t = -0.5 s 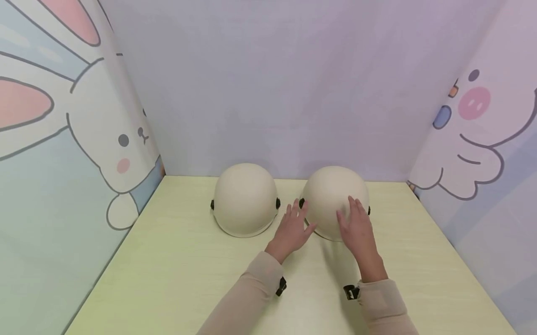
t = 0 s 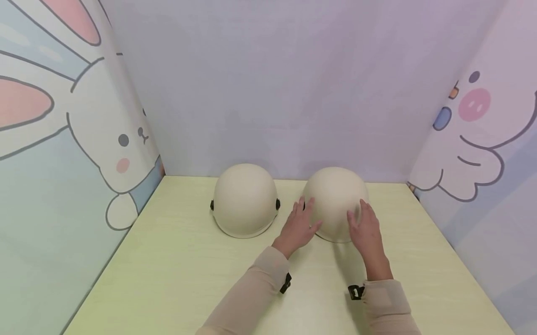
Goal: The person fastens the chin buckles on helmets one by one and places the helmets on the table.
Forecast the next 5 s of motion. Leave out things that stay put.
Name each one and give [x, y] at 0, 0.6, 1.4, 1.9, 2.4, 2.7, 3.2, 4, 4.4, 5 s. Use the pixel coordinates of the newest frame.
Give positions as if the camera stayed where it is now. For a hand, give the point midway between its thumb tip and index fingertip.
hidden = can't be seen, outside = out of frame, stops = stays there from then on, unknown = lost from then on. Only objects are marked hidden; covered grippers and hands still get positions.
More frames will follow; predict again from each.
left hand: [319, 210] [325, 208] [331, 205] [329, 205] [326, 201] [323, 199] [321, 199] [317, 203] [314, 206] [318, 194]
right hand: [360, 207] [368, 207] [374, 209] [373, 207] [376, 201] [375, 196] [373, 190] [364, 180] [357, 180] [360, 180]

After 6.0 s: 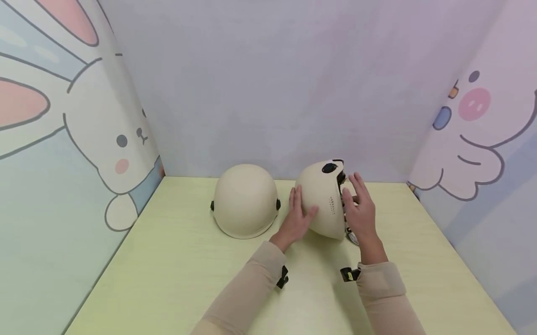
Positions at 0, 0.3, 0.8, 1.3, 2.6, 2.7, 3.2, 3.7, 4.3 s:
cream helmet: [323, 199] [320, 197] [316, 197] [317, 201] [318, 211] stops
left hand: [309, 194] [305, 191] [301, 183] [300, 182] [285, 207] [284, 206] [293, 203] [295, 203] [296, 207]
right hand: [350, 183] [357, 191] [351, 207] [345, 217] [355, 211] [357, 209] [372, 207] [369, 214] [367, 217]

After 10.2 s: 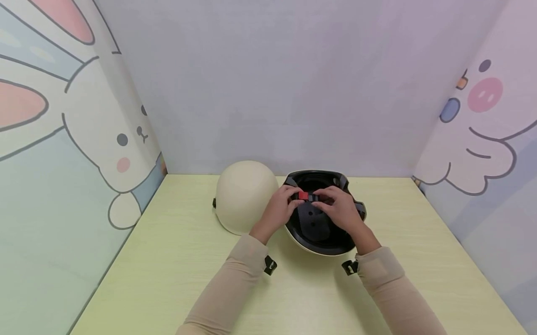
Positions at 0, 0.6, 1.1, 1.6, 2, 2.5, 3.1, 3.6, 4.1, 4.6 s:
right hand: [315, 201] [313, 204] [310, 205] [310, 207] [308, 207] [310, 206] [321, 203] [348, 194] [361, 191] [364, 188]

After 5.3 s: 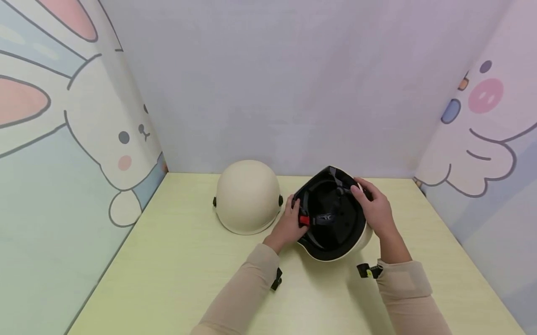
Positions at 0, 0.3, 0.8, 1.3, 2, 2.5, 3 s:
right hand: [358, 183] [355, 181] [342, 181] [344, 178] [352, 180] [372, 194] [371, 200]

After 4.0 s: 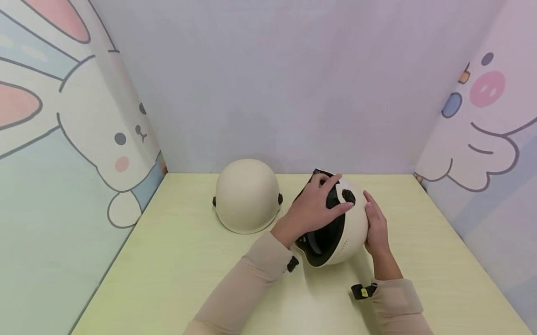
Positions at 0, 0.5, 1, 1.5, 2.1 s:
cream helmet: [331, 218] [331, 218] [333, 217] [342, 215] [344, 211]
left hand: [348, 190] [359, 199] [356, 200] [358, 194] [333, 184]
right hand: [370, 197] [369, 198] [371, 198] [378, 190] [363, 174]

